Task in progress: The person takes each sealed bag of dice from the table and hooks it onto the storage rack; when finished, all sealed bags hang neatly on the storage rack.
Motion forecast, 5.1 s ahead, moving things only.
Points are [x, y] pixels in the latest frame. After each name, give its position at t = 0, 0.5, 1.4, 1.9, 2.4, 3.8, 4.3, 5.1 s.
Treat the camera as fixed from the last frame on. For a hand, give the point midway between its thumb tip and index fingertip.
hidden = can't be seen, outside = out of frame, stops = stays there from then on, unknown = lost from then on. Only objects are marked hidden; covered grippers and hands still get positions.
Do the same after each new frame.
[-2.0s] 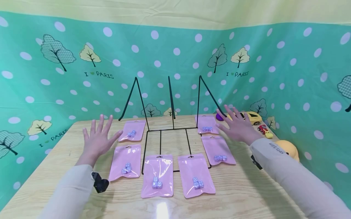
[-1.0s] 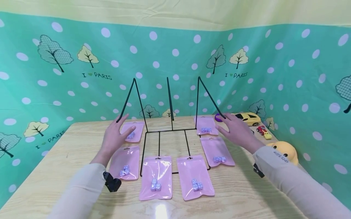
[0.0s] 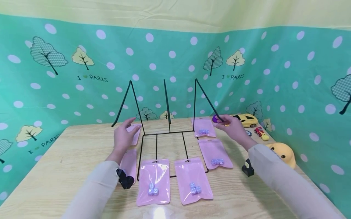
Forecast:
pink sealed bag of dice: [204, 128] [204, 128] [204, 128] [204, 128] [203, 128] [204, 126] [205, 124] [210, 120]
right hand: [214, 122] [214, 122] [211, 125] [213, 126] [210, 128] [210, 124] [209, 124] [215, 119]

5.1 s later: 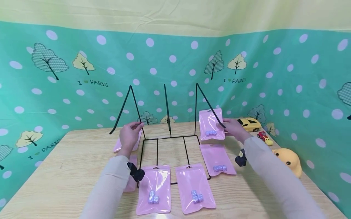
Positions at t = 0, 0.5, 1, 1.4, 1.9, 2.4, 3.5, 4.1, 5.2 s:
pink sealed bag of dice: [211, 125] [213, 124] [216, 129] [216, 137] [216, 151] [220, 156] [222, 147] [217, 141] [208, 123]
right hand: [217, 123] [220, 122] [223, 127] [222, 136] [223, 150] [228, 158] [234, 152] [225, 140] [216, 120]

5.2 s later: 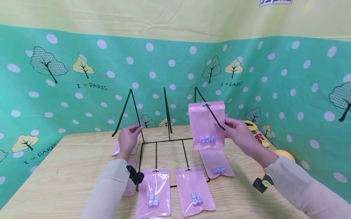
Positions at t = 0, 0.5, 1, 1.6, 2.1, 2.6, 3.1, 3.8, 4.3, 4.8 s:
pink sealed bag of dice: [207, 125] [203, 118] [201, 113] [199, 109] [198, 108] stops
right hand: [215, 122] [211, 115] [207, 111] [204, 106] [204, 105] [202, 104] [206, 108] [217, 128] [216, 144] [215, 151]

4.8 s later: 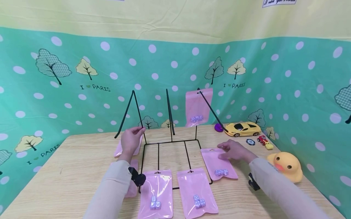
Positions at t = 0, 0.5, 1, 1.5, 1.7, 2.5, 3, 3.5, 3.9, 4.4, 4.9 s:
pink sealed bag of dice: [219, 164] [219, 164] [219, 163] [219, 162] [218, 163] [219, 161] [221, 155] [225, 149] [225, 151] [230, 158] [228, 153]
right hand: [217, 153] [217, 155] [218, 155] [220, 156] [220, 155] [225, 149] [228, 142] [232, 136] [235, 141] [244, 145] [242, 138]

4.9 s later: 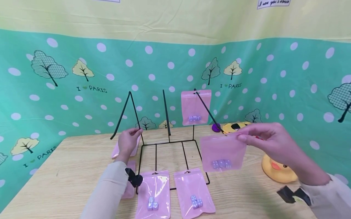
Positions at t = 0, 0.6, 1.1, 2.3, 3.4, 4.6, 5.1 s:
pink sealed bag of dice: [223, 153] [218, 145] [210, 132] [197, 110] stops
right hand: [238, 137] [229, 130] [220, 119] [206, 99] [211, 114] [193, 171] [192, 176]

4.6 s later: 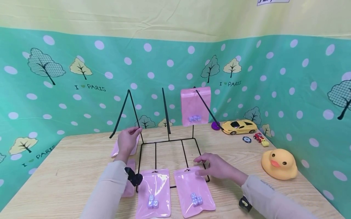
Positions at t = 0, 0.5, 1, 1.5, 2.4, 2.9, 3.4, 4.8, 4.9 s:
pink sealed bag of dice: [194, 192] [194, 192] [193, 191] [194, 188] [190, 172] [180, 166] [172, 158] [168, 137] [168, 135]
right hand: [193, 169] [192, 175] [193, 175] [195, 170] [196, 160] [189, 154] [183, 146] [176, 124] [176, 122]

